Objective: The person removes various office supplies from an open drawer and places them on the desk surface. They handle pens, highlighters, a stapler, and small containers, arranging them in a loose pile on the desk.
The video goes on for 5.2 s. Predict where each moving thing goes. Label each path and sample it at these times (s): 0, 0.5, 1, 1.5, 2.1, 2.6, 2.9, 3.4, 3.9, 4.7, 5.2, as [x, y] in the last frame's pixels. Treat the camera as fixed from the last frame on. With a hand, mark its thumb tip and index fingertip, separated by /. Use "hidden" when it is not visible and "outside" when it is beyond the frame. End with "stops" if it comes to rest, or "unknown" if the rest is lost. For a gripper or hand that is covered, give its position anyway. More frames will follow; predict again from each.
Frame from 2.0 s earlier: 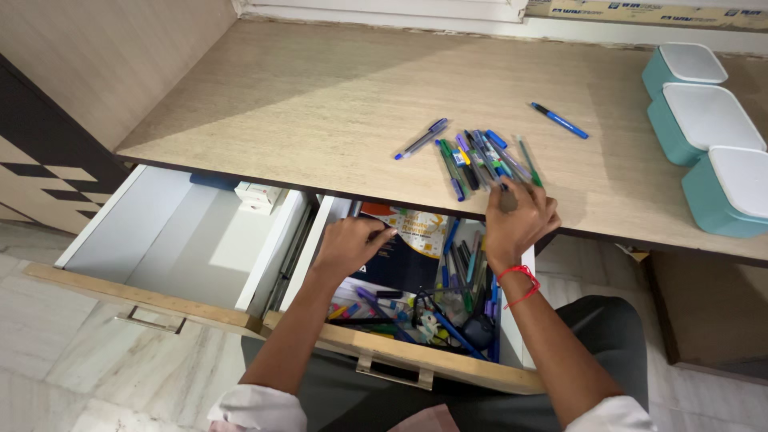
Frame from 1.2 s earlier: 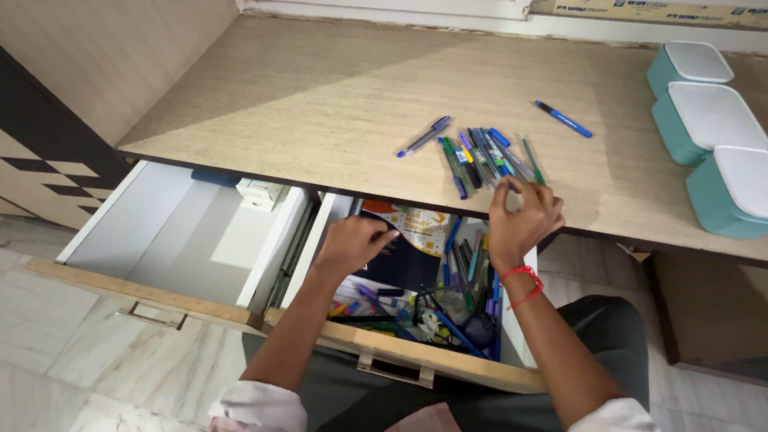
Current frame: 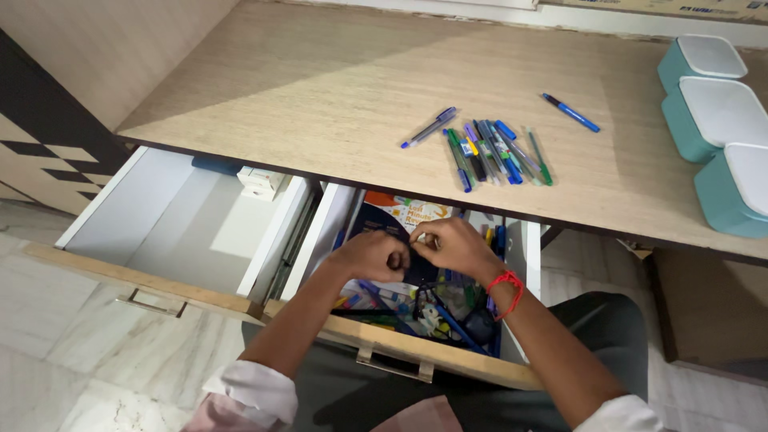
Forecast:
black pen cap: [401, 261] [407, 212] [414, 196] [441, 176] [439, 161] stops
blue and white eraser: hidden hidden hidden hidden hidden hidden hidden hidden [385, 249] [406, 209] [458, 178]
left hand: [397, 278]/[400, 268] [398, 213]/[405, 200] [399, 209]/[392, 193] [406, 227]/[397, 220] [404, 229]/[398, 219] [396, 242]/[390, 237] [375, 253]/[367, 247] [379, 254]/[370, 251] [385, 219]/[372, 231] [397, 215]/[395, 200] [401, 221]/[394, 192]
right hand: [416, 249]/[412, 241] [417, 225]/[416, 217] [427, 209]/[433, 200] [432, 198]/[440, 189] [412, 210]/[443, 169] [411, 221]/[415, 215] [398, 287]/[395, 276] [390, 302]/[399, 288] [391, 260]/[397, 247] [413, 218]/[420, 202] [456, 190]/[463, 187]

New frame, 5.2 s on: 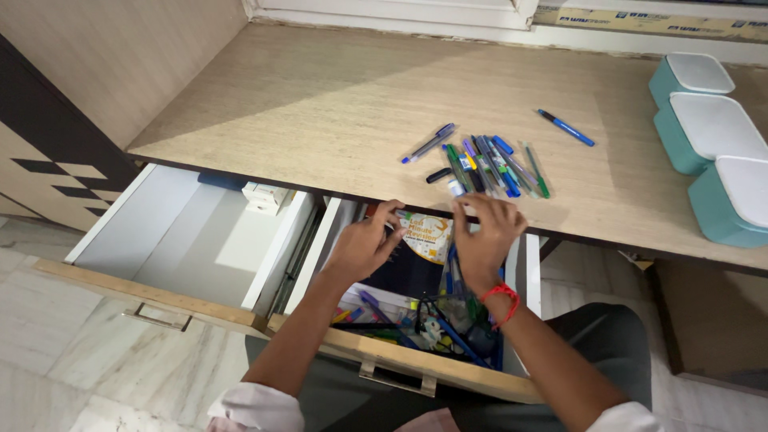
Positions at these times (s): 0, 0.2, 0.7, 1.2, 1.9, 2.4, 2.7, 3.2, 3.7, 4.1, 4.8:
blue and white eraser: [456, 190] [481, 184] [498, 194] stops
purple pen cap: [368, 299] [368, 299] [368, 299] [368, 299] [368, 299] [368, 299] [375, 301] [393, 273] [397, 233] [429, 198] [473, 186]
left hand: [402, 232]/[395, 204] [402, 236]/[397, 207] [401, 236]/[398, 208] [401, 236]/[399, 212] [377, 285]/[375, 280] [368, 308]/[377, 296] [362, 306]/[379, 299] [387, 285]/[389, 273] [401, 240]/[397, 224] [396, 235]/[389, 226] [396, 239]/[393, 232]
right hand: [454, 202]/[461, 198] [476, 198]/[483, 197] [481, 206]/[491, 206] [480, 203]/[487, 203] [418, 291]/[411, 286] [412, 297]/[413, 294] [409, 298]/[413, 293] [409, 272]/[409, 266] [413, 247]/[410, 225] [440, 212]/[444, 206] [475, 196]/[479, 190]

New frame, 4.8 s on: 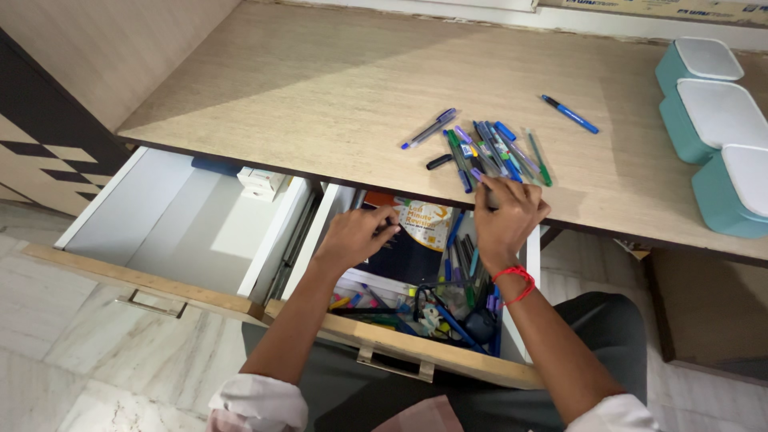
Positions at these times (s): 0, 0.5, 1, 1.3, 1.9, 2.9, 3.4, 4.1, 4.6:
dark pen with blue tip: hidden hidden hidden hidden hidden [411, 223] [399, 208] [404, 189] [492, 148]
left hand: [397, 229]/[394, 221] [397, 229]/[394, 221] [387, 249]/[379, 240] [364, 275]/[369, 276] [378, 260]/[375, 259] [413, 232]/[405, 232] [402, 211]/[402, 212] [374, 183]/[379, 189] [394, 206]/[384, 201]
right hand: [479, 186]/[483, 180] [477, 186]/[477, 177] [408, 252]/[400, 250] [401, 305]/[397, 294] [411, 311]/[398, 300] [413, 233]/[416, 219] [410, 228]/[418, 221] [434, 206]/[443, 194] [505, 175]/[515, 170]

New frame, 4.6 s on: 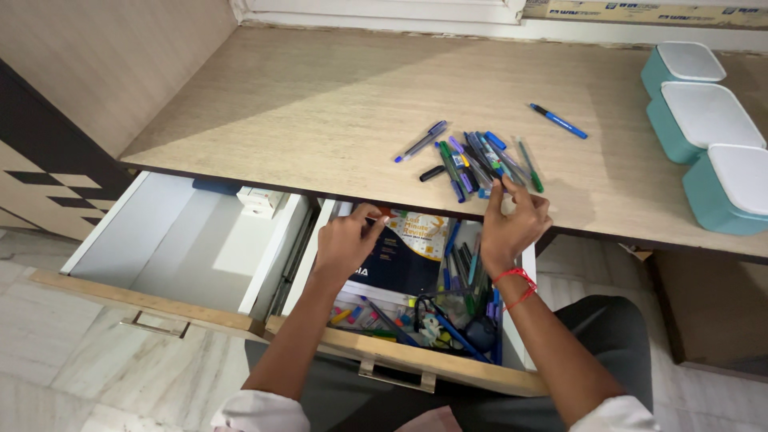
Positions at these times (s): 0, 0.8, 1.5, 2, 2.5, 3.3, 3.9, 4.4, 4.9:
green and white eraser: hidden hidden hidden hidden hidden hidden [405, 225] [431, 192] [445, 187]
left hand: [386, 219]/[376, 215] [385, 220]/[377, 217] [352, 233]/[355, 236] [346, 248]/[350, 245] [351, 257]/[353, 251] [387, 265]/[385, 246] [398, 234]/[398, 218] [393, 226]/[392, 214] [399, 235]/[397, 230]
right hand: [494, 184]/[503, 179] [492, 188]/[495, 181] [433, 218]/[438, 217] [413, 283]/[416, 277] [411, 258]/[401, 227] [415, 257]/[409, 255] [412, 228]/[408, 212] [437, 208]/[438, 200] [445, 200]/[448, 193]

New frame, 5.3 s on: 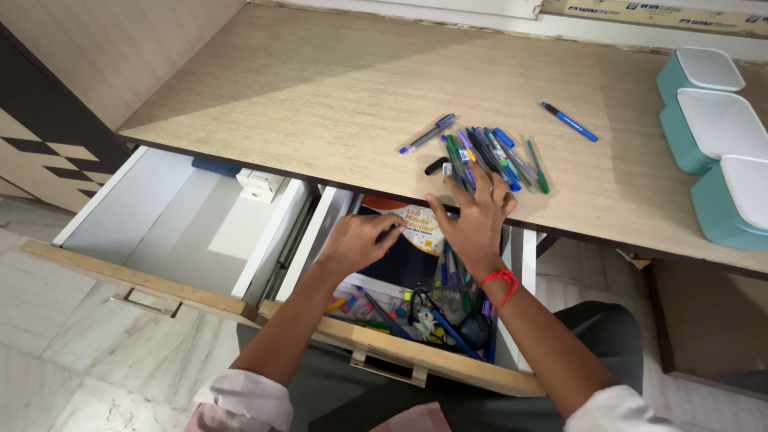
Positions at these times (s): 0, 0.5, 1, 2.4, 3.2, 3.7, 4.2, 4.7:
black looped cord: [420, 302] [420, 302] [420, 302] [407, 227] [408, 221] [411, 221] [423, 213] [539, 175]
left hand: [401, 229]/[399, 225] [402, 234]/[400, 228] [389, 272]/[388, 266] [400, 230]/[400, 224] [409, 235]/[413, 222] [404, 230]/[409, 221] [404, 234]/[400, 200] [396, 241]/[398, 218]
right hand: [430, 199]/[448, 180] [426, 200]/[450, 175] [428, 288]/[419, 286] [416, 233]/[412, 215] [417, 224]/[418, 209] [416, 225]/[416, 207] [427, 220]/[426, 203] [535, 178]/[545, 180]

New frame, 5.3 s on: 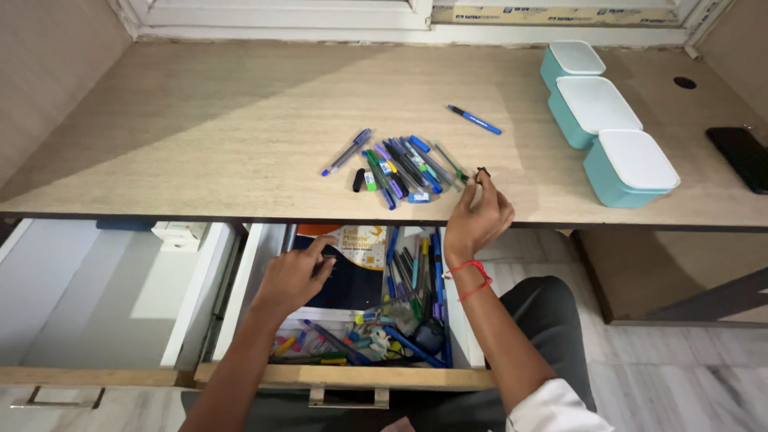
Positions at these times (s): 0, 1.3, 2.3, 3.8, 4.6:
bright blue pen: hidden hidden hidden [344, 219] [432, 156]
left hand: [333, 261]/[331, 240] [329, 288]/[326, 283] [331, 284]/[330, 277] [308, 231]/[307, 220] [260, 242]/[223, 225]
right hand: [470, 182]/[480, 172] [376, 265]/[375, 261] [384, 267]/[390, 257] [377, 217]/[373, 204] [449, 188]/[455, 177]

